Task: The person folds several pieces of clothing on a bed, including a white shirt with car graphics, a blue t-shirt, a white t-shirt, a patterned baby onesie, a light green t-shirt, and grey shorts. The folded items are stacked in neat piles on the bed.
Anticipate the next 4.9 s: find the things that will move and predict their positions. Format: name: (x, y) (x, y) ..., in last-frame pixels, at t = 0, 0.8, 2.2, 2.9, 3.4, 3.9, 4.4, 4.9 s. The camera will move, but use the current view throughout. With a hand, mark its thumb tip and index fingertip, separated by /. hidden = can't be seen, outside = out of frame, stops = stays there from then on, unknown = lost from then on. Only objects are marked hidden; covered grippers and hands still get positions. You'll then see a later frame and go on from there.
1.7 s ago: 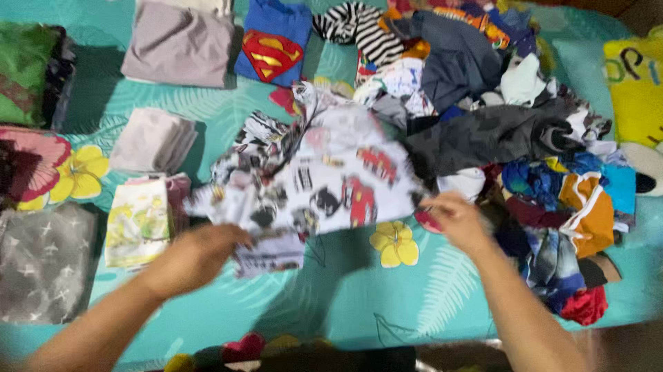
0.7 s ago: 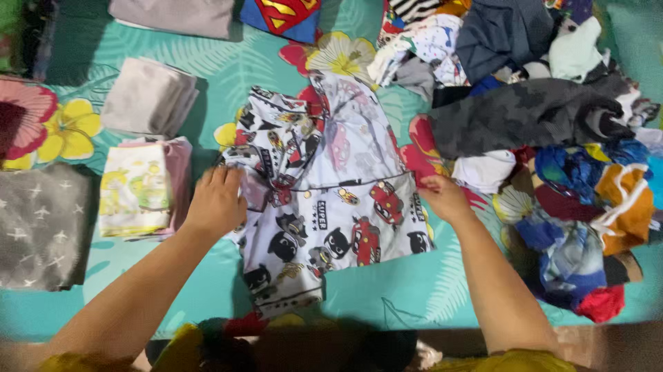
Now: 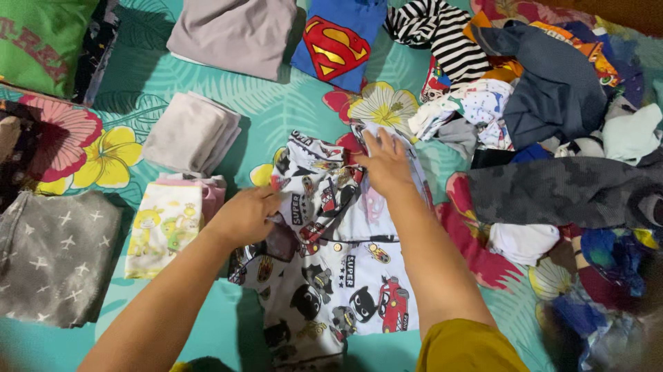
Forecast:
white car-print shirt: (331, 243) (347, 247) (352, 254) (342, 251) (344, 253) (348, 256) (339, 249) (343, 233)
left hand: (268, 221)/(279, 203) (267, 328)/(270, 301) (288, 271)/(291, 262) (269, 191)/(259, 188) (276, 169)/(266, 168) (264, 231)/(244, 204) outside/(300, 334) (268, 270)/(276, 268)
right hand: (367, 164)/(356, 161) (451, 262)/(458, 248) (452, 235)/(450, 230) (423, 195)/(438, 186) (424, 167)/(433, 168) (415, 199)/(441, 174) (434, 324)/(445, 274) (460, 269)/(455, 259)

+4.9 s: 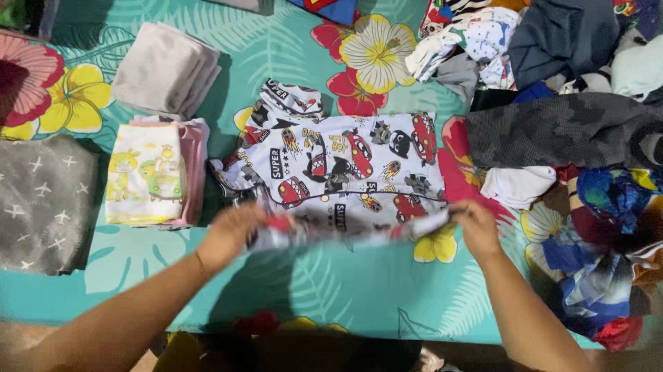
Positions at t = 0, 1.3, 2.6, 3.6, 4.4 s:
white car-print shirt: (337, 181) (340, 185) (330, 207) (330, 200) (330, 200)
maroon garment with tan patch: (601, 229) (601, 229) (601, 229) outside (626, 250)
left hand: (261, 213)/(269, 212) (303, 186)/(272, 151) (293, 199)/(293, 175) (290, 199)/(281, 158) (290, 201)/(285, 156)
right hand: (453, 214)/(449, 205) (419, 166)/(446, 144) (392, 180)/(398, 160) (613, 207)/(620, 191) (552, 185)/(564, 182)

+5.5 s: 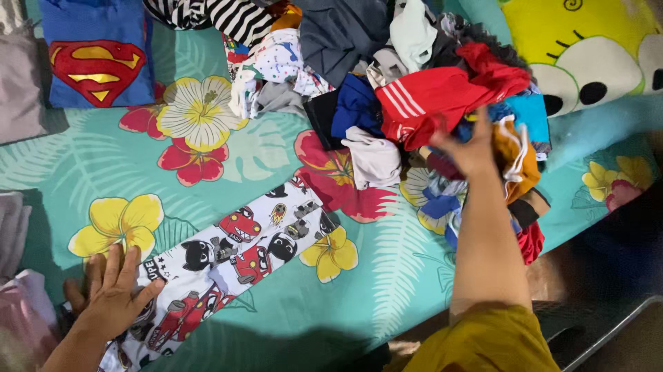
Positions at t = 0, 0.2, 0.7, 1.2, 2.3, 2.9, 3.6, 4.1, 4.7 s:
white car-print shorts: (492, 46) (492, 46) (492, 46) (492, 46) (492, 46) (487, 36) (435, 46) outside outside
red shorts with white stripes: (445, 95) (413, 140) stops
blue patterned garment: (492, 114) (492, 114) (445, 149) (412, 182) (443, 182) (399, 193) (386, 210) stops
left hand: (159, 290)/(134, 251) (159, 290)/(132, 251) (163, 284)/(140, 244) (150, 288)/(174, 269) (399, 222)/(400, 171) (382, 213)/(378, 207) (335, 191)/(306, 155) (156, 357)/(150, 299) outside
right hand: (432, 141)/(481, 108) (421, 171)/(431, 145) (404, 180)/(410, 170) (358, 212)/(359, 199) (478, 130)/(482, 119) (485, 76)/(492, 62) (542, 103)/outside (167, 342)/(147, 275) outside

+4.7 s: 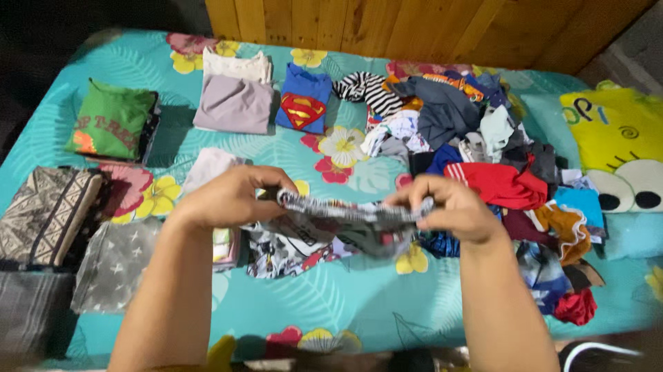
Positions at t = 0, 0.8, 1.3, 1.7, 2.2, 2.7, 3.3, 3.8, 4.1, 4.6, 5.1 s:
white car-print shorts: (352, 222) (363, 196) (347, 213) (343, 195) (335, 247) (341, 250) (344, 219) (335, 205) (332, 193) (339, 217) (336, 237)
left hand: (278, 213)/(294, 200) (353, 219)/(365, 177) (327, 178)/(326, 166) (308, 239)/(317, 228) (304, 236)/(297, 235) (313, 234)/(311, 236) (309, 202)/(306, 193) (318, 205)/(304, 168) (308, 206)/(305, 183) (299, 211)/(286, 208) (307, 258)/(310, 253)
right hand: (418, 225)/(414, 211) (371, 204)/(377, 189) (373, 181)/(369, 170) (369, 242)/(371, 234) (364, 240)/(371, 245) (368, 240)/(372, 242) (378, 219)/(388, 205) (360, 208)/(368, 174) (366, 208)/(366, 184) (373, 206)/(379, 200) (378, 257)/(368, 248)

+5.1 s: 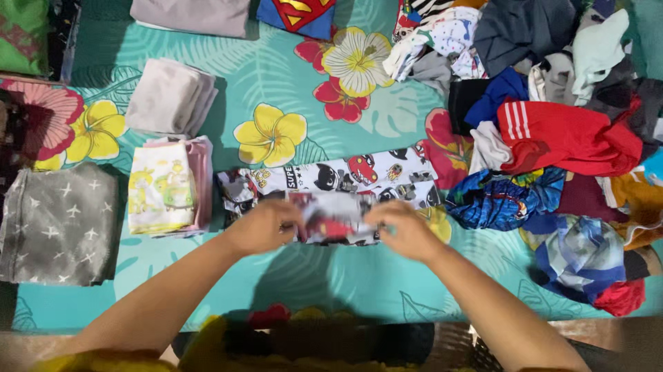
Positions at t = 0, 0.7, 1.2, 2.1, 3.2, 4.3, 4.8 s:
white car-print shirt: (329, 184) (318, 179) (317, 197) (391, 191) (391, 160) (170, 175) outside
white car-print shorts: (331, 217) (318, 219) (276, 203) hidden hidden hidden hidden
left hand: (293, 233)/(297, 227) (236, 223)/(227, 216) (214, 211)/(231, 221) (387, 197)/(387, 179) (311, 169)/(294, 148) (174, 181)/(178, 164) outside
right hand: (382, 233)/(371, 223) (335, 215)/(342, 195) (301, 197)/(318, 164) (368, 204)/(358, 192) (390, 158)/(395, 150) (273, 172)/(259, 175) (286, 206)/(282, 205)

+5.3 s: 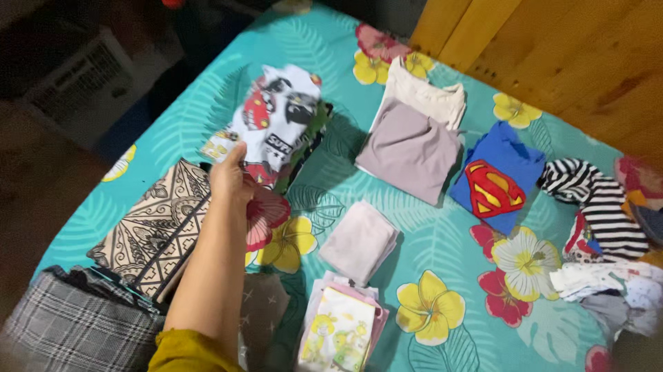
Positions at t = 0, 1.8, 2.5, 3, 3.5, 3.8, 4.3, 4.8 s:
left hand: (244, 143)/(233, 136) outside outside outside outside outside outside outside

